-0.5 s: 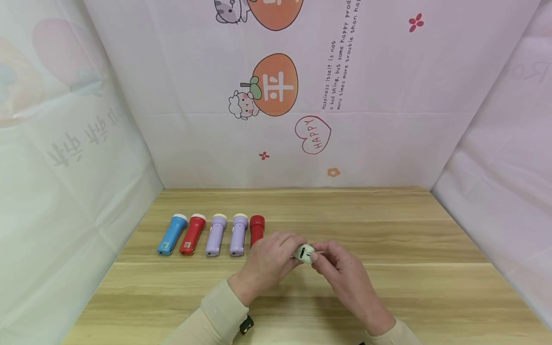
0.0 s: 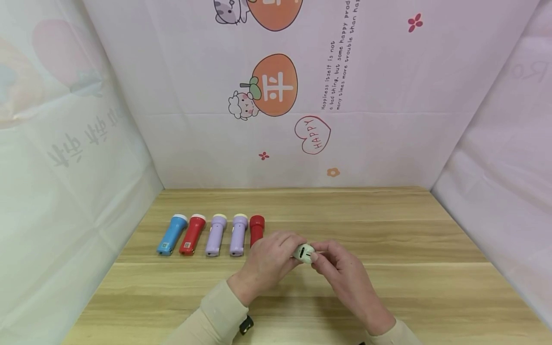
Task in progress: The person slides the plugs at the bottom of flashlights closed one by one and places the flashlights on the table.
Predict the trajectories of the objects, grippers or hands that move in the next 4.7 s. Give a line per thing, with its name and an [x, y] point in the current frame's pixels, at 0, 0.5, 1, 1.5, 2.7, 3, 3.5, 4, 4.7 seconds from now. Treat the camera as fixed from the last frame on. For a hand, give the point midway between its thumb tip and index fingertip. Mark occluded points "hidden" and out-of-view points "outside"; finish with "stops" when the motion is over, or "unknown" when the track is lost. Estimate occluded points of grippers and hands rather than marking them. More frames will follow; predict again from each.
right hand: [315, 253] [316, 254] [317, 253] [317, 252] [318, 252] [319, 254] [334, 250] [332, 252] [329, 253]

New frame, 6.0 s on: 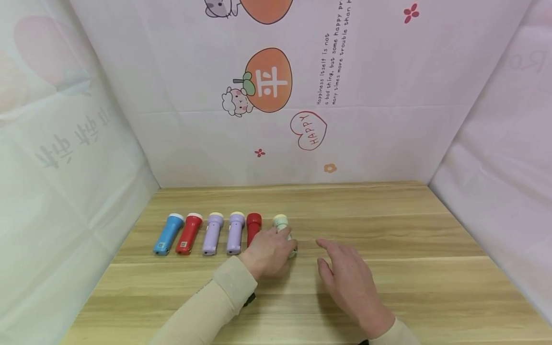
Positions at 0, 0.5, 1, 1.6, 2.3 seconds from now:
left hand: [295, 251] [290, 246] [288, 244] stops

